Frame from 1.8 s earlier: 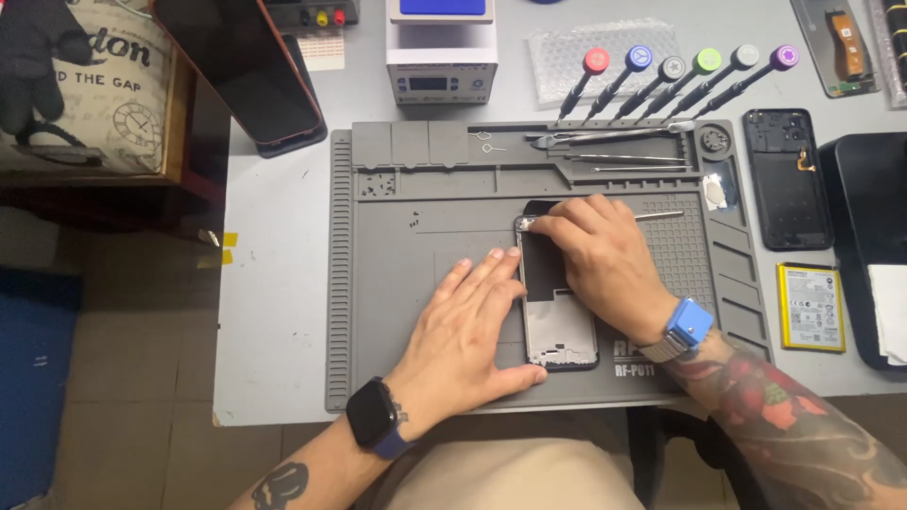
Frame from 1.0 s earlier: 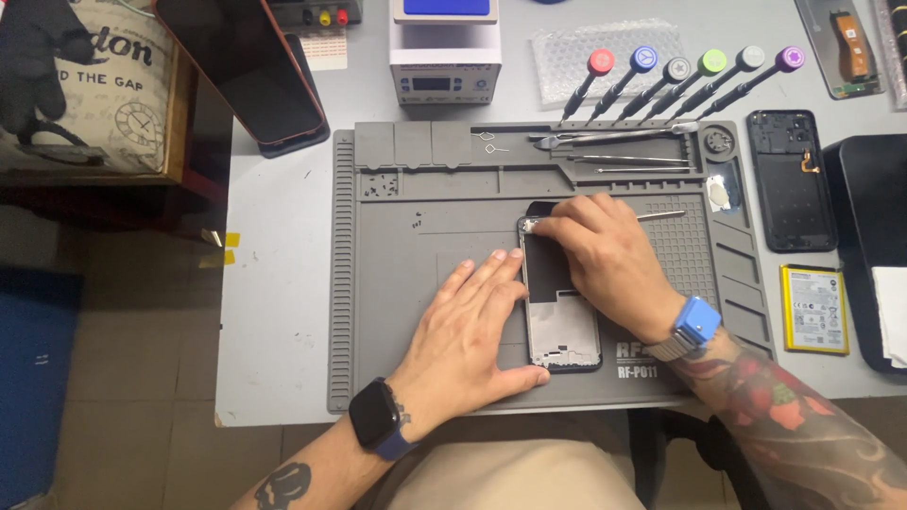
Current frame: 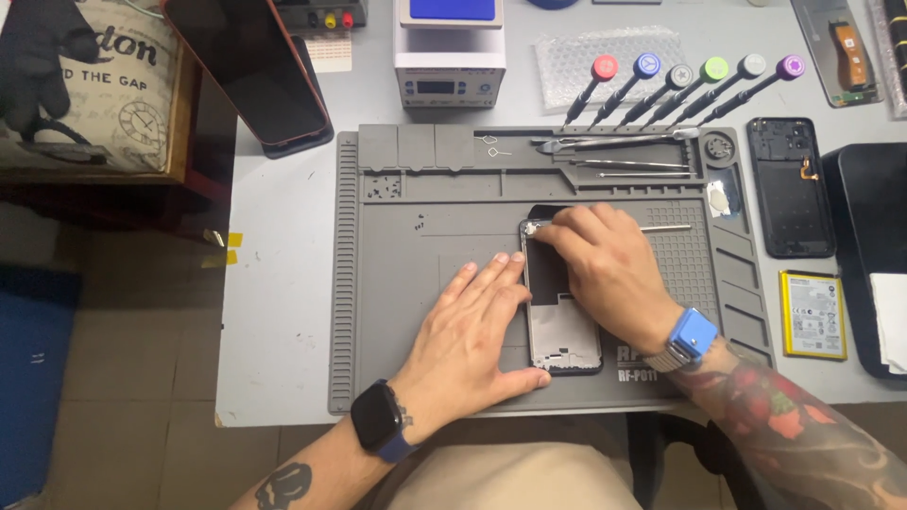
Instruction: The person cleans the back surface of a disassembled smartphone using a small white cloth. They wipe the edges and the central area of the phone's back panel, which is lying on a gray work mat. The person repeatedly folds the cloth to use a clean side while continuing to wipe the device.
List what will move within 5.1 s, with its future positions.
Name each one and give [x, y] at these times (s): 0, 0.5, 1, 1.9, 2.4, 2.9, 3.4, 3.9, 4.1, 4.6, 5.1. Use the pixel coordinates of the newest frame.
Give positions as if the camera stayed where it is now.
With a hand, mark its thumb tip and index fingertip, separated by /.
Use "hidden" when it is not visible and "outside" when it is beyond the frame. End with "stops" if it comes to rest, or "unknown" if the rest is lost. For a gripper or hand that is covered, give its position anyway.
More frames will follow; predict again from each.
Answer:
thin metal pry tool: [651, 228] [657, 262] [662, 269] [661, 257] [654, 239] [654, 242] [649, 230] [651, 248] [653, 268] [658, 316] [658, 336]
left hand: [545, 379]/[526, 301] [543, 377]/[524, 295] [544, 377]/[523, 296] [542, 374]/[526, 296] [544, 376]/[525, 300] [544, 375]/[525, 300] [544, 376]/[526, 300] [546, 386]/[517, 235] [545, 383]/[522, 236] [545, 379]/[528, 249] [546, 379]/[530, 260]
right hand: [570, 244]/[535, 230] [568, 239]/[544, 221] [574, 241]/[552, 221] [570, 232]/[551, 221] [567, 231]/[544, 223] [570, 232]/[547, 219] [556, 241]/[536, 227] [575, 260]/[541, 249] [572, 282]/[542, 272] [580, 333]/[547, 325] [571, 366]/[548, 360]

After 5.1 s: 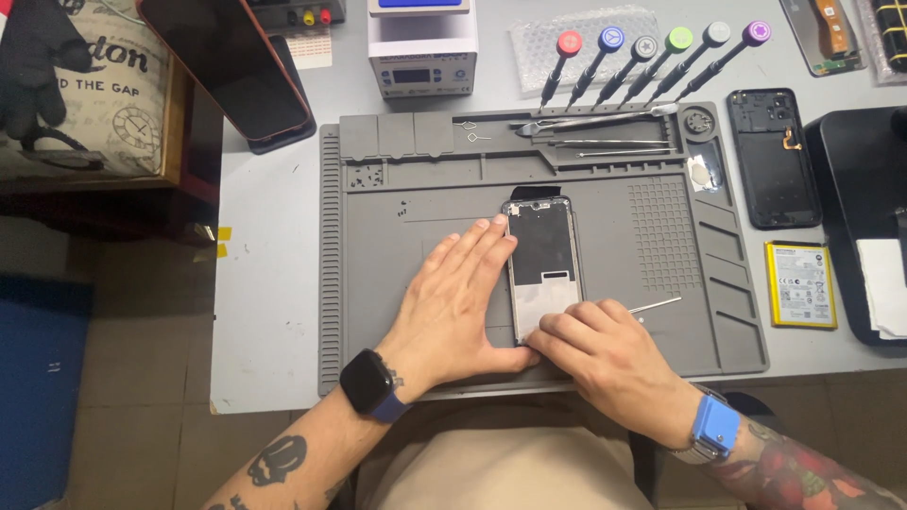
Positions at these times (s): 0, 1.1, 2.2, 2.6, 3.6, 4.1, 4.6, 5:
thin metal pry tool: [639, 309] [582, 250] [574, 129] hidden hidden hidden hidden hidden
left hand: [532, 357]/[511, 240] [490, 272]/[487, 275] [462, 256]/[450, 268] [426, 233]/[422, 250] [440, 248]/[433, 230] [447, 243]/[440, 222] [444, 241]/[439, 227] [451, 249]/[445, 234]
right hand: [555, 343]/[532, 339] [619, 242]/[607, 232] [615, 147]/[611, 146] [584, 258]/[502, 257] [576, 134]/[591, 90] outside outside [531, 4]/outside

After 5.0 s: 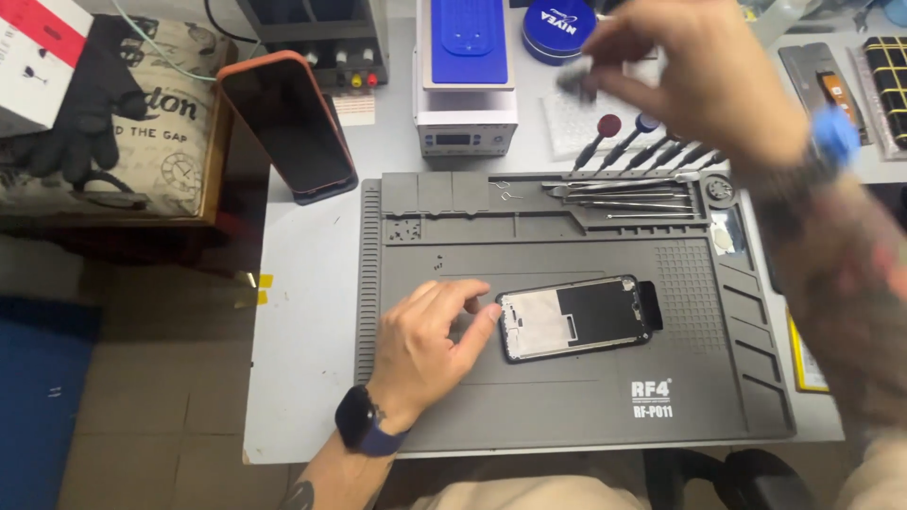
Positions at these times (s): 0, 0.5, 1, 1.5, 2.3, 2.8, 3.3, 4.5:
small white cloth: [577, 81] [556, 291] [578, 260] [564, 275] [563, 281] [568, 278] [585, 263] [641, 290]
left hand: [491, 308]/[486, 293] [541, 299]/[554, 277] [574, 275]/[569, 227] [570, 281]/[568, 266] [559, 273]/[562, 266] [549, 272]/[561, 267] [563, 279]/[558, 266] [621, 286]/[604, 256]
right hand: [575, 88]/[585, 58] [579, 292]/[565, 277] [590, 259]/[585, 254] [568, 274]/[565, 258] [564, 283]/[561, 261] [564, 283]/[564, 269] [614, 247]/[610, 247] [643, 287]/[653, 290]

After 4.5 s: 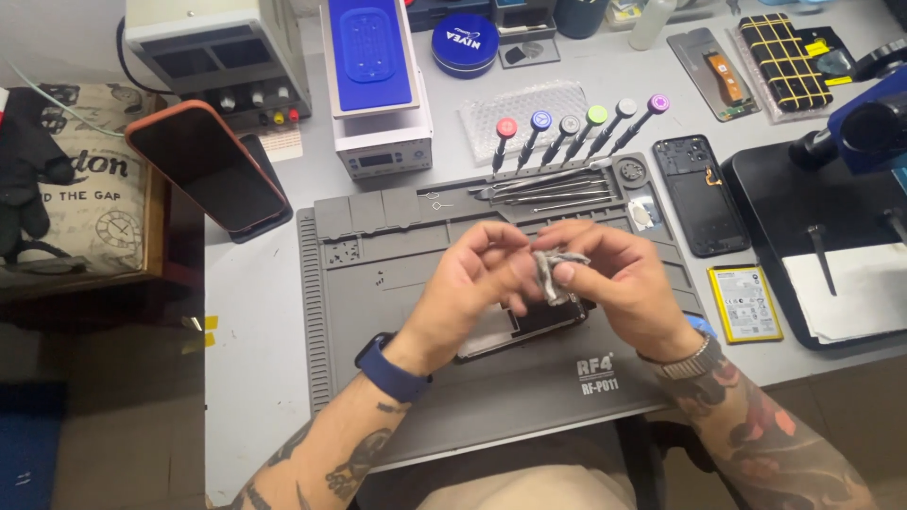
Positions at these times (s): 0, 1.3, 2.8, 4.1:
small white cloth: [553, 273] [589, 248] [570, 281] [563, 261]
left hand: [538, 273]/[522, 248] [535, 337]/[536, 285] [536, 338]/[529, 298] [534, 339]/[527, 301]
right hand: [558, 271]/[569, 273] [605, 263]/[588, 257] [583, 290]/[570, 282] [578, 280]/[564, 272]

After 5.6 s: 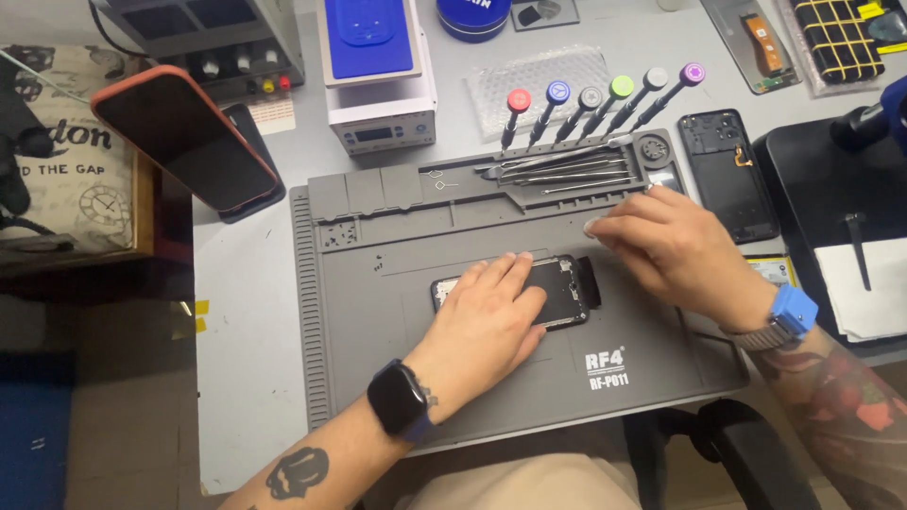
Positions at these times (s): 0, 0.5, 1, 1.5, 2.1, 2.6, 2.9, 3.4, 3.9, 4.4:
small white cloth: [590, 229] [560, 257] [555, 250] [562, 249] [497, 265] [487, 266] [554, 251] [523, 259] [469, 272] [572, 261]
left hand: [538, 334]/[537, 292] [605, 442]/[568, 312] [577, 431]/[570, 314] stops
right hand: [602, 240]/[588, 235] [565, 256]/[566, 247] [553, 254]/[562, 248] [558, 256]/[566, 247] [501, 268]/[516, 258] [487, 268]/[500, 258] [548, 257]/[559, 251] [525, 263]/[534, 251] [475, 272]/[495, 265] [574, 263]/[600, 274]

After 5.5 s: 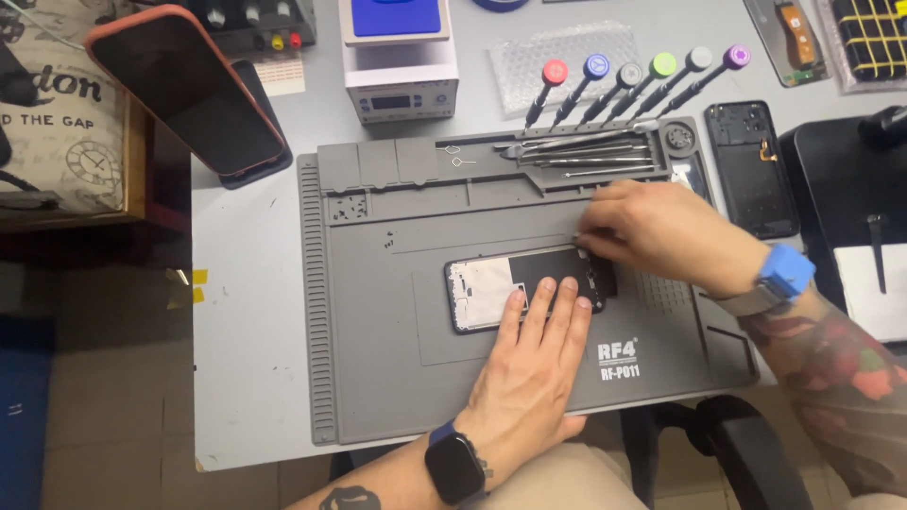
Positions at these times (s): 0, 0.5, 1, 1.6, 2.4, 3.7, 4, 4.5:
small white cloth: [580, 239] [569, 238] [491, 249] [446, 262] [439, 267] [634, 225] [641, 250] [585, 240]
left hand: [580, 422]/[585, 302] [580, 420]/[585, 300] [581, 416]/[581, 296] [579, 418]/[579, 298] [581, 421]/[578, 299] [513, 306]/[505, 313] [527, 331]/[543, 257] [523, 332]/[558, 235]
right hand: [577, 243]/[591, 235] [567, 241]/[579, 233] [484, 252]/[502, 246] [447, 263]/[461, 260] [443, 266]/[457, 264] [631, 224]/[635, 235] [640, 247]/[641, 259] [586, 238]/[589, 232]

